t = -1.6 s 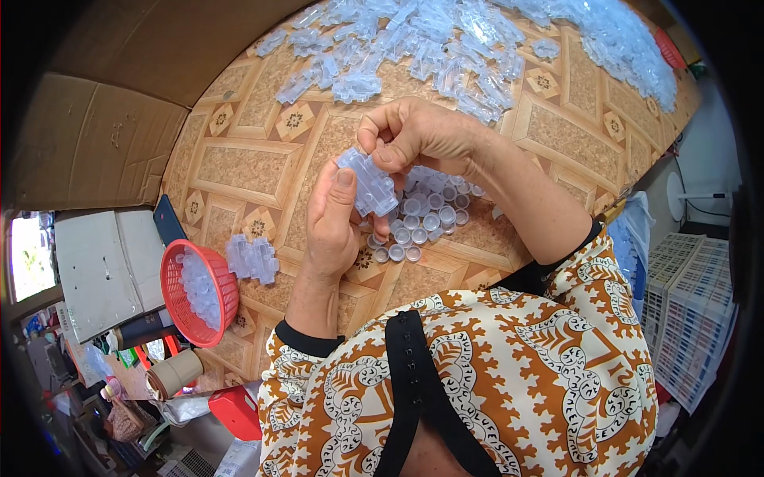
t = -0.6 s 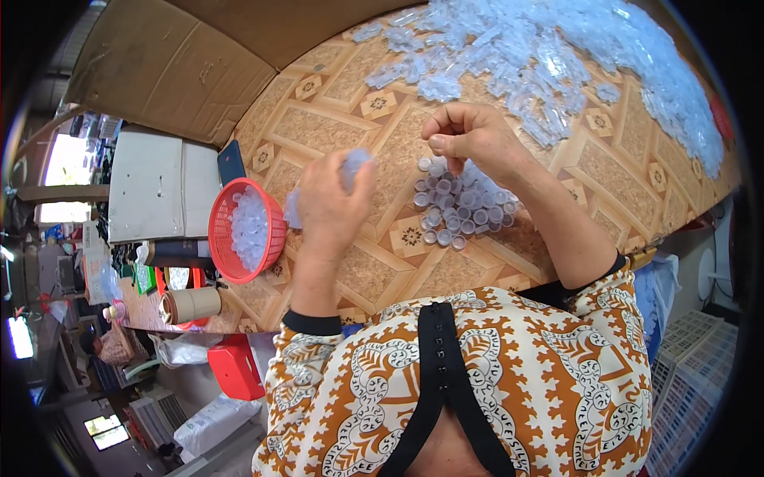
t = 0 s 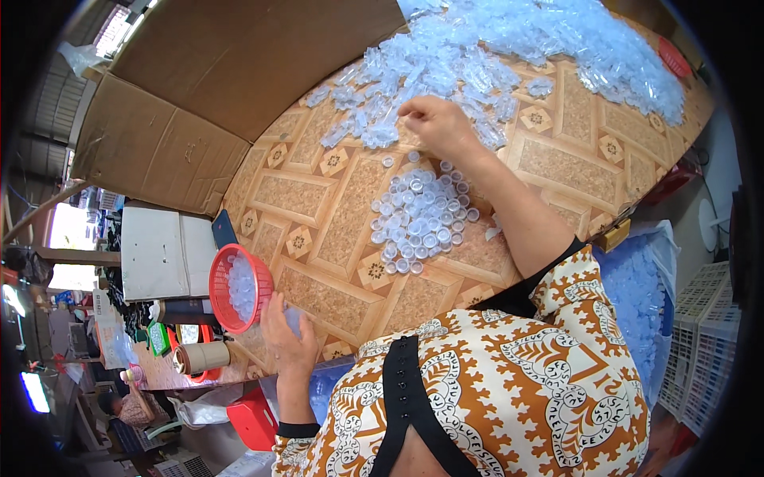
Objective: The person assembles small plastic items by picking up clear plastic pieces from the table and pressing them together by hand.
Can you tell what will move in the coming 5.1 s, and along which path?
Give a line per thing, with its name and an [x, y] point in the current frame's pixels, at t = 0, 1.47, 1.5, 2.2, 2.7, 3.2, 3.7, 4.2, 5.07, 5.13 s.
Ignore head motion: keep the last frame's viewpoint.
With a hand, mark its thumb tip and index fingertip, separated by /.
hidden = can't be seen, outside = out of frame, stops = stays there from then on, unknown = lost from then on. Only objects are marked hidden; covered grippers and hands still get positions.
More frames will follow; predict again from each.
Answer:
left hand: [304, 315]/[284, 293] [395, 194]/[350, 158] [393, 192]/[348, 159] [390, 184]/[349, 159] [399, 182]/[359, 154] [400, 179]/[357, 152] [401, 178]/[358, 152] [397, 174]/[354, 153] [390, 171]/[347, 153] [390, 171]/[348, 154]
right hand: [409, 123]/[401, 112] [381, 179]/[378, 170] [385, 171]/[380, 162] [417, 146]/[405, 139] [413, 128]/[401, 115] [398, 119]/[391, 102] [380, 120]/[368, 111] [355, 133]/[351, 115] [357, 128]/[356, 121] [362, 126]/[361, 119]

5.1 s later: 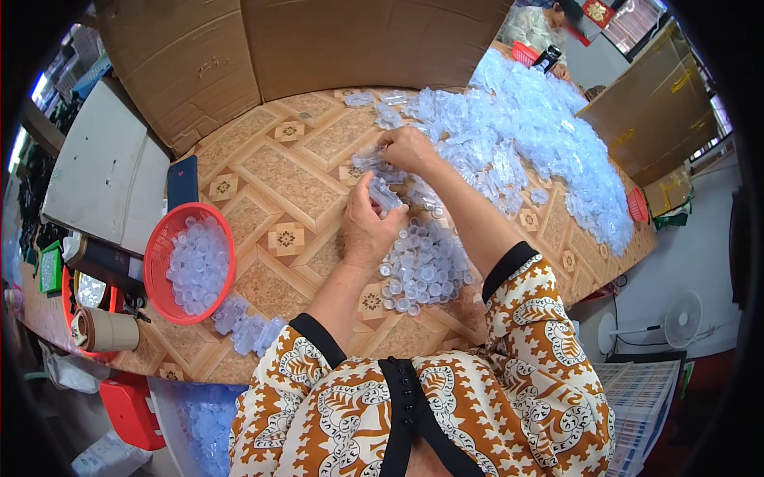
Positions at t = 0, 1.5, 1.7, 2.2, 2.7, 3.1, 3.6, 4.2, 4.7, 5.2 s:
clear plastic shell piece: [383, 193] [376, 192] [376, 194] [397, 198] [418, 203] [420, 209] [425, 213] [426, 213] [424, 214] [420, 208]
clear plastic shell half with round hole: hidden hidden hidden [474, 206] [425, 202] [424, 209] [428, 213] [429, 213] [426, 214] [421, 209]
left hand: [402, 208]/[371, 172] [394, 206]/[368, 172] [394, 207]/[368, 173] [413, 218]/[388, 173] [425, 227]/[401, 176] [424, 233]/[405, 180] [429, 240]/[413, 183] [430, 241]/[414, 184] [424, 240]/[409, 186] [425, 227]/[402, 182]
right hand: [383, 152]/[381, 144] [488, 206]/[493, 196] [486, 215]/[481, 212] [474, 218]/[482, 201] [432, 229]/[435, 174] [429, 240]/[426, 188] [435, 244]/[430, 191] [437, 245]/[432, 195] [428, 245]/[431, 198] [420, 233]/[426, 194]

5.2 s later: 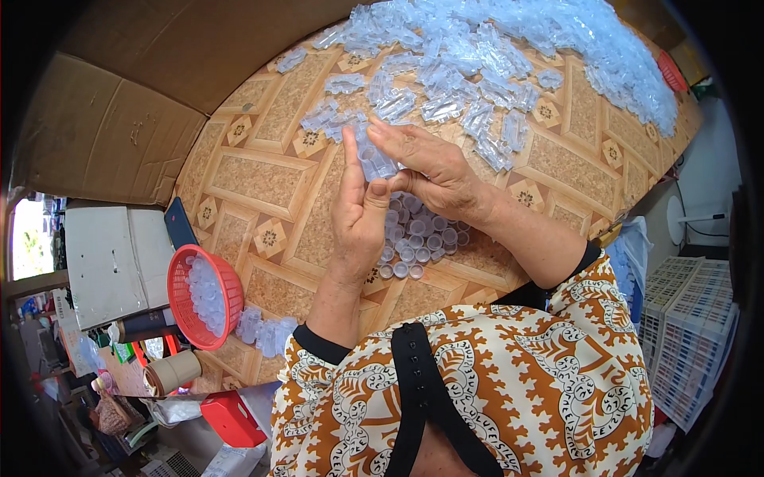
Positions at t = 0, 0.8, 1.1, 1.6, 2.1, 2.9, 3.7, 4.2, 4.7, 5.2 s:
clear plastic shell piece: [375, 155] [351, 173] [367, 177] [391, 184] [403, 193] [393, 201] [390, 200] [362, 182] [392, 206] [379, 209]
clear plastic shell half with round hole: [377, 155] [353, 173] [365, 177] hidden hidden hidden hidden hidden hidden hidden
small round plastic cap: hidden hidden hidden [424, 151] [418, 167] [409, 191] [400, 190] [345, 175] [372, 209] [395, 205]
left hand: [385, 177]/[346, 133] [390, 176]/[336, 134] [386, 182]/[366, 155] [408, 191]/[383, 157] [417, 202]/[391, 157] [420, 203]/[395, 158] [404, 200]/[395, 152] [353, 186]/[353, 163] [407, 223]/[359, 182] [400, 209]/[384, 180]
right hand: [393, 181]/[370, 137] [392, 185]/[361, 147] [446, 152]/[441, 142] [424, 149]/[408, 148] [412, 174]/[402, 174] [406, 200]/[378, 177] [394, 198]/[367, 176] [384, 191]/[355, 165] [387, 195]/[370, 166] [489, 186]/[498, 185]

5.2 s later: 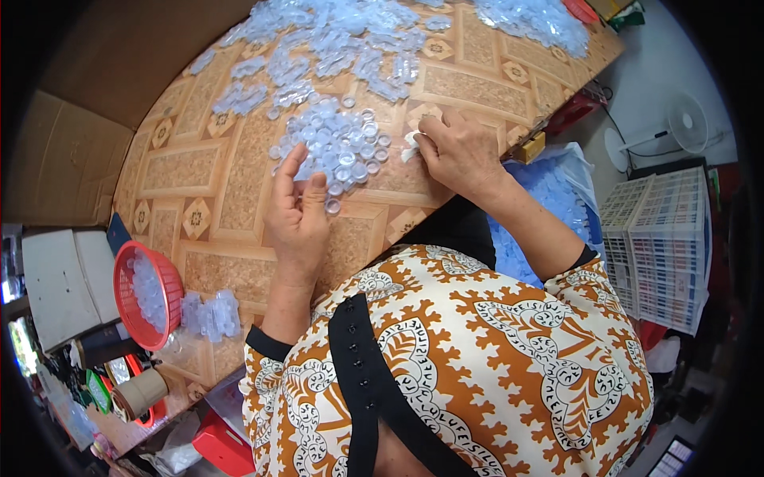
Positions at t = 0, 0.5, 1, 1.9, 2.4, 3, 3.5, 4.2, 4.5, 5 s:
clear plastic assembled item: [226, 314] [226, 314] [226, 314] [209, 347] hidden hidden hidden hidden hidden hidden
bunch of assembled clear plastic items: [199, 316] [199, 316] [199, 316] [195, 357] hidden hidden hidden hidden hidden hidden
clear plastic shell piece: [298, 179] [307, 182] [355, 158] [225, 323] hidden hidden hidden hidden hidden hidden
small round plastic cap: [301, 166] [326, 159] [351, 152] hidden hidden hidden hidden hidden hidden hidden
clear plastic shell piece: hidden hidden hidden hidden hidden [254, 97] [269, 105] [286, 122] [276, 119] [265, 114]
left hand: [320, 175]/[301, 147] [318, 182]/[305, 155] [359, 201]/[322, 160] [230, 336]/[212, 328] [235, 378]/[223, 378] [252, 121]/[241, 105] [274, 129]/[264, 109] [306, 143]/[274, 113] [297, 137]/[261, 110] [289, 121]/[249, 102]
right hand: [424, 136]/[436, 135] [434, 134]/[442, 133] [381, 145]/[362, 122] [291, 200]/[273, 202] [275, 120]/[265, 118] [315, 103]/[304, 90] [282, 96]/[275, 70] [291, 110]/[265, 81] [303, 83]/[286, 56] [333, 83]/[312, 73]

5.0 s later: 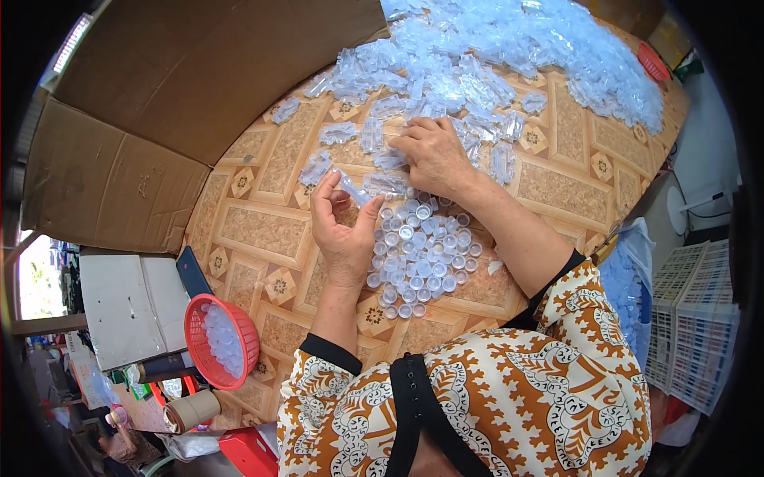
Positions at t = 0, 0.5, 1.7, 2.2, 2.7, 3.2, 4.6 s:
clear plastic shell half with round hole: hidden hidden hidden hidden hidden [389, 113] [370, 181]
left hand: [375, 199]/[337, 174] [394, 204]/[356, 174] [376, 199]/[343, 178] [374, 201]/[343, 178] [377, 201]/[345, 179] [379, 198]/[348, 174] [378, 210]/[346, 170]
right hand: [416, 158]/[396, 145] [370, 139]/[357, 122] [394, 144]/[399, 149] [387, 138]/[384, 123] [400, 117]/[390, 103] [407, 114]/[394, 102] [385, 213]/[369, 161]

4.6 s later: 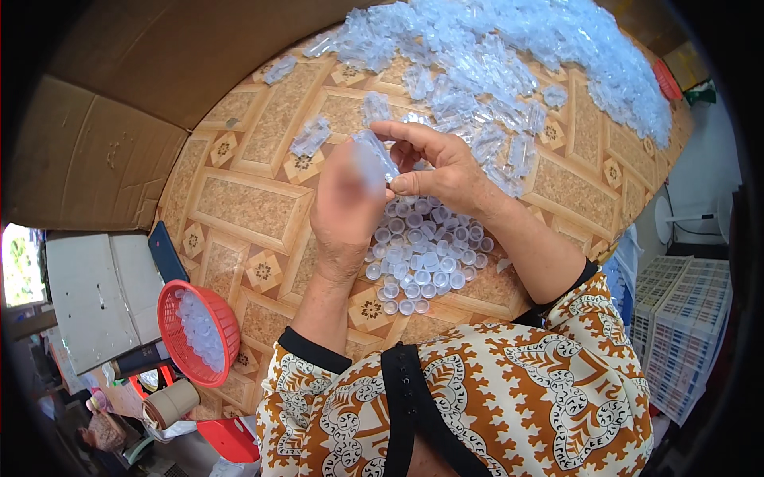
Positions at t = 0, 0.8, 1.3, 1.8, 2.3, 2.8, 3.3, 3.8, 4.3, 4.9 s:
clear plastic shell piece: [369, 162] [374, 164] [369, 165] [363, 181] [371, 195] [372, 254] [396, 260] [396, 264] [402, 268] [384, 267]
clear plastic shell half with round hole: [377, 155] [378, 161] [373, 163] [364, 180] [371, 194] hidden hidden hidden hidden hidden
small round plastic cap: hidden hidden hidden hidden hidden hidden [475, 197] [450, 225] [417, 261] [401, 260]
left hand: [387, 188]/[350, 140] [386, 194]/[352, 143] [380, 195]/[354, 146] [391, 197]/[356, 149] [380, 202]/[367, 171] [371, 265]/[355, 240] [412, 270]/[390, 240] [412, 265]/[398, 244] [418, 275]/[407, 257] [402, 273]/[393, 257]
right hand: [393, 193]/[376, 132] [391, 201]/[376, 132] [385, 198]/[367, 140] [375, 199]/[368, 153] [392, 187]/[384, 169] [454, 181]/[450, 174] [475, 202]/[478, 196] [410, 257]/[402, 250] [416, 262]/[403, 244] [396, 259]/[379, 245]

